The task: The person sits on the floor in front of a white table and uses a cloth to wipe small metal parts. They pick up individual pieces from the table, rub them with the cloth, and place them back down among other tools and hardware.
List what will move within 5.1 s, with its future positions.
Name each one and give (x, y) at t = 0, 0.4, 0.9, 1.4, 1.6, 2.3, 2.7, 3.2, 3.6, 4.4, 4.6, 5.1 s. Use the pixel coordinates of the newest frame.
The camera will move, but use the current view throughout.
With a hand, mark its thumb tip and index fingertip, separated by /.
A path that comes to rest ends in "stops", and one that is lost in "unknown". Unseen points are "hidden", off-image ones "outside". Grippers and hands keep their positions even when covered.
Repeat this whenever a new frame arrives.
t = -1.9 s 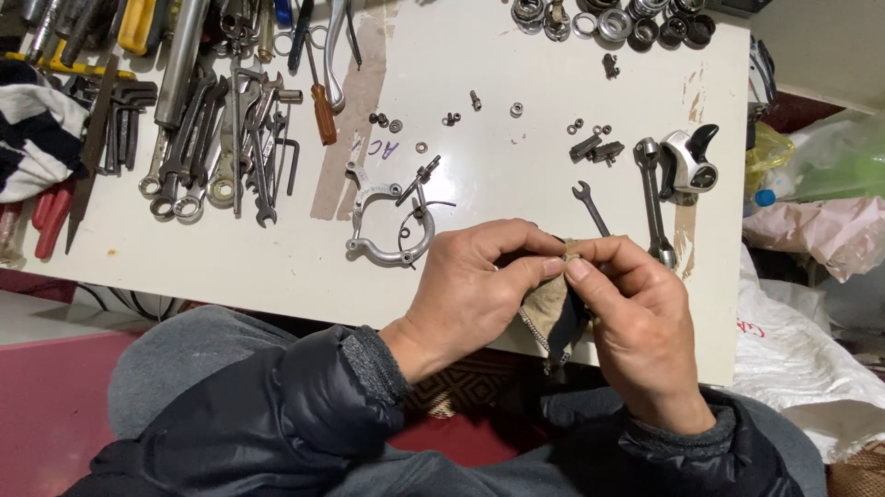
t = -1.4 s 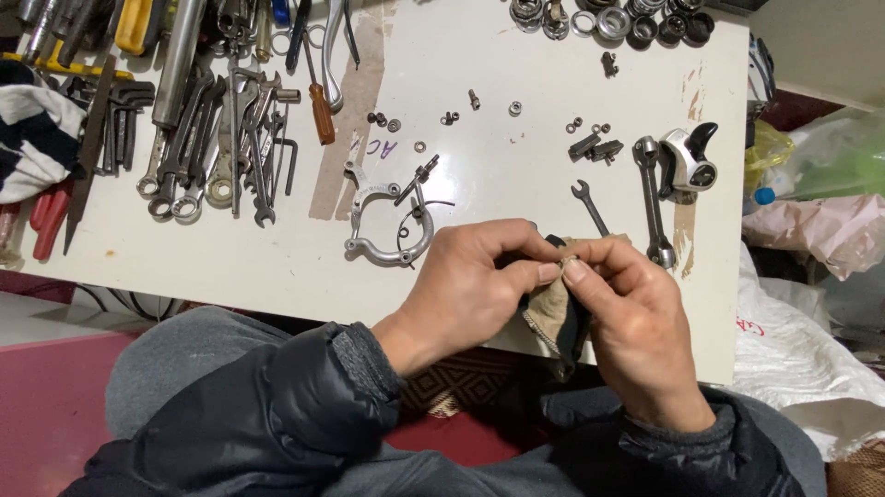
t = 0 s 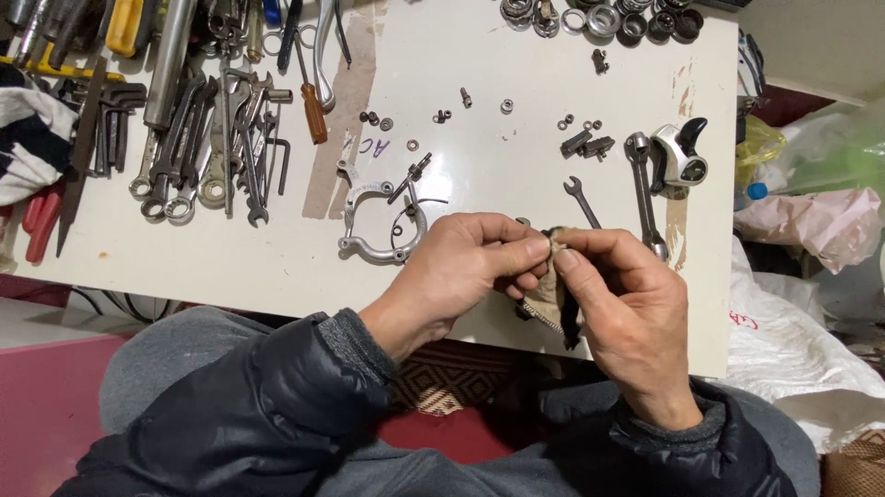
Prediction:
tan and black striped cloth: (555, 293) (550, 299) (563, 274) (559, 277) (548, 285) (566, 283) (580, 277) (692, 274) (711, 277) (700, 270) (696, 271) (692, 278)
small dark metal bushing: (551, 241) (547, 237) (542, 232) (553, 241) (554, 240) (557, 239) (559, 238) hidden hidden hidden (558, 101) (555, 103)
left hand: (547, 246)/(551, 252) (544, 248)/(562, 245) (536, 234)/(555, 233) (548, 245)/(558, 250) (551, 240)/(560, 253) (556, 241)/(561, 269) (552, 232)/(559, 251) (537, 184)/(531, 174) (512, 141)/(514, 148) (537, 108)/(540, 114) (541, 90)/(533, 114) (516, 101)/(508, 109)
right hand: (562, 256)/(558, 241) (564, 254)/(560, 249) (587, 247)/(586, 231) (584, 242)/(582, 235) (561, 258)/(560, 233) (561, 258)/(565, 246) (619, 233)/(628, 222) (837, 227)/(852, 223) (817, 233)/(833, 228) (785, 239)/(792, 230) (781, 236)/(785, 227) (769, 237)/(772, 226)

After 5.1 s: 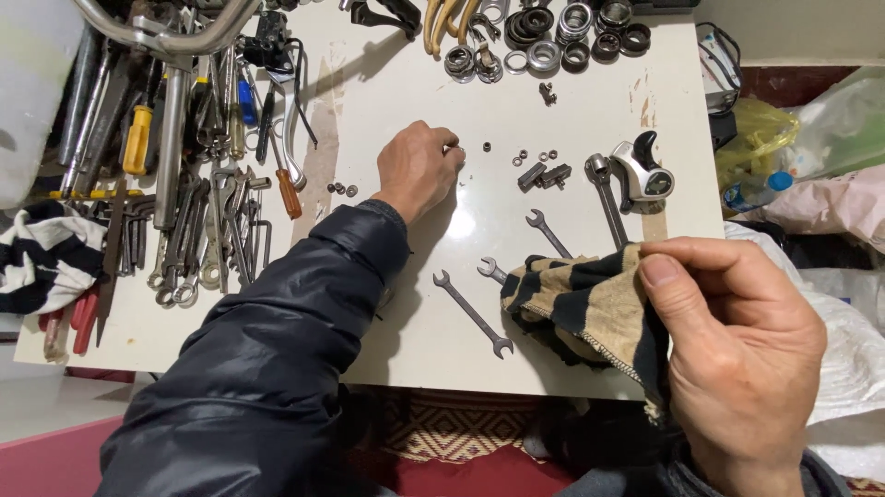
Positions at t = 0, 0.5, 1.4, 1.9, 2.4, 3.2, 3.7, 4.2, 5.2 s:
tan and black striped cloth: (588, 312) (586, 309) (536, 307) (524, 318) (530, 313) (530, 324) (523, 323) (520, 321) (532, 312)
left hand: (454, 151)/(452, 157) (449, 153)/(452, 154) (515, 280)/(513, 271) (506, 284)/(509, 283) (509, 286)/(509, 286) (519, 307)/(518, 323) (511, 295)/(515, 296) (512, 306)/(516, 304) (502, 283)/(509, 284)
right hand: (653, 262)/(656, 249) (654, 251)/(654, 241) (547, 277)/(570, 233) (537, 275)/(542, 279) (541, 275)/(548, 277) (539, 297)/(550, 288) (526, 295)/(536, 277) (529, 299)/(536, 288) (554, 275)/(569, 264)

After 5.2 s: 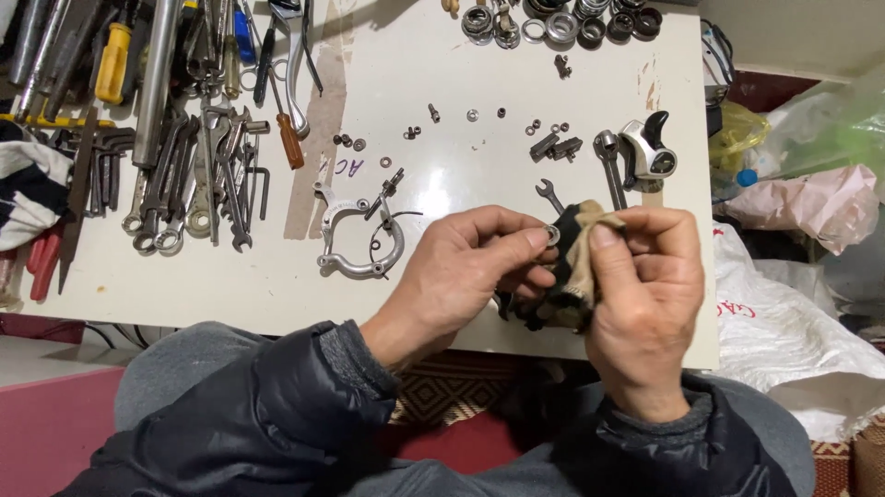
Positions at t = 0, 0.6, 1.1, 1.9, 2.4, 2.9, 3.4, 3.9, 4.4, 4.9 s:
tan and black striped cloth: (574, 266) (565, 264) (561, 265) (554, 273) (547, 274) (542, 277) (537, 277) (541, 274) (574, 270) (615, 266)
small silver washer: (550, 235) (538, 242) (533, 234) (539, 242) (540, 236) hidden hidden hidden (497, 188) (488, 157)
left hand: (547, 237)/(549, 239) (537, 239)/(539, 242) (534, 238)/(550, 218) (535, 250)/(546, 229) (530, 238)/(545, 233) (534, 251)/(542, 265) (535, 251)/(537, 267) (536, 253)/(539, 266) (496, 187)/(496, 193) (475, 140)/(480, 151)
right hand: (600, 231)/(616, 221) (579, 240)/(594, 228) (583, 237)/(601, 223) (564, 247)/(576, 230) (559, 238)/(570, 228) (555, 255)/(552, 247) (547, 255)/(552, 250) (550, 255)/(556, 247) (635, 225)/(662, 217) (698, 226)/(726, 218)

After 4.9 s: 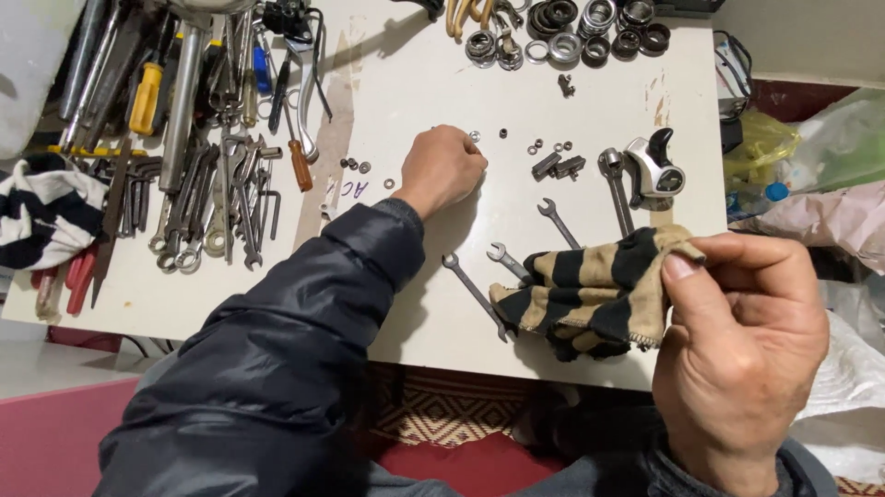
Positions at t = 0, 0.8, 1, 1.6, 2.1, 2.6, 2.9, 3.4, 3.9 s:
tan and black striped cloth: (592, 295) (595, 292) (593, 293) (586, 296) (582, 295) (583, 287) (550, 294) (517, 312) (511, 302)
small silver washer: (480, 181) (476, 144) (475, 137) stops
left hand: (471, 163)/(477, 173) (471, 130)/(482, 137) (436, 110)/(449, 106) (431, 131)/(427, 135) (438, 142)/(436, 142) (473, 141)/(473, 142) (519, 271)/(517, 265) (504, 297)/(514, 290) (490, 304)/(495, 310)
right hand: (675, 256)/(705, 248) (662, 263)/(684, 255) (661, 265)/(685, 256) (652, 266)/(678, 256) (640, 263)/(662, 251) (643, 254)/(667, 241) (583, 281)/(588, 263) (528, 303)/(522, 282) (518, 319)/(511, 305)

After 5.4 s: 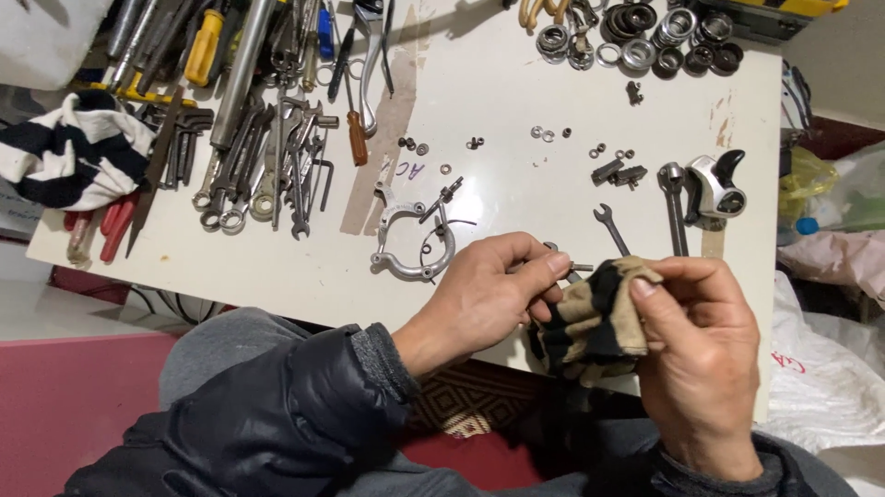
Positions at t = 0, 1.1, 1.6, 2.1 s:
short metal bolt: (579, 266) (577, 264) (581, 275) (585, 289)
left hand: (565, 260)/(563, 281) (571, 268)/(597, 258) (578, 297)/(575, 285) (576, 294)/(568, 301)
right hand: (640, 283)/(655, 268) (621, 284)/(634, 270) (592, 316)/(589, 295) (603, 303)/(606, 285)

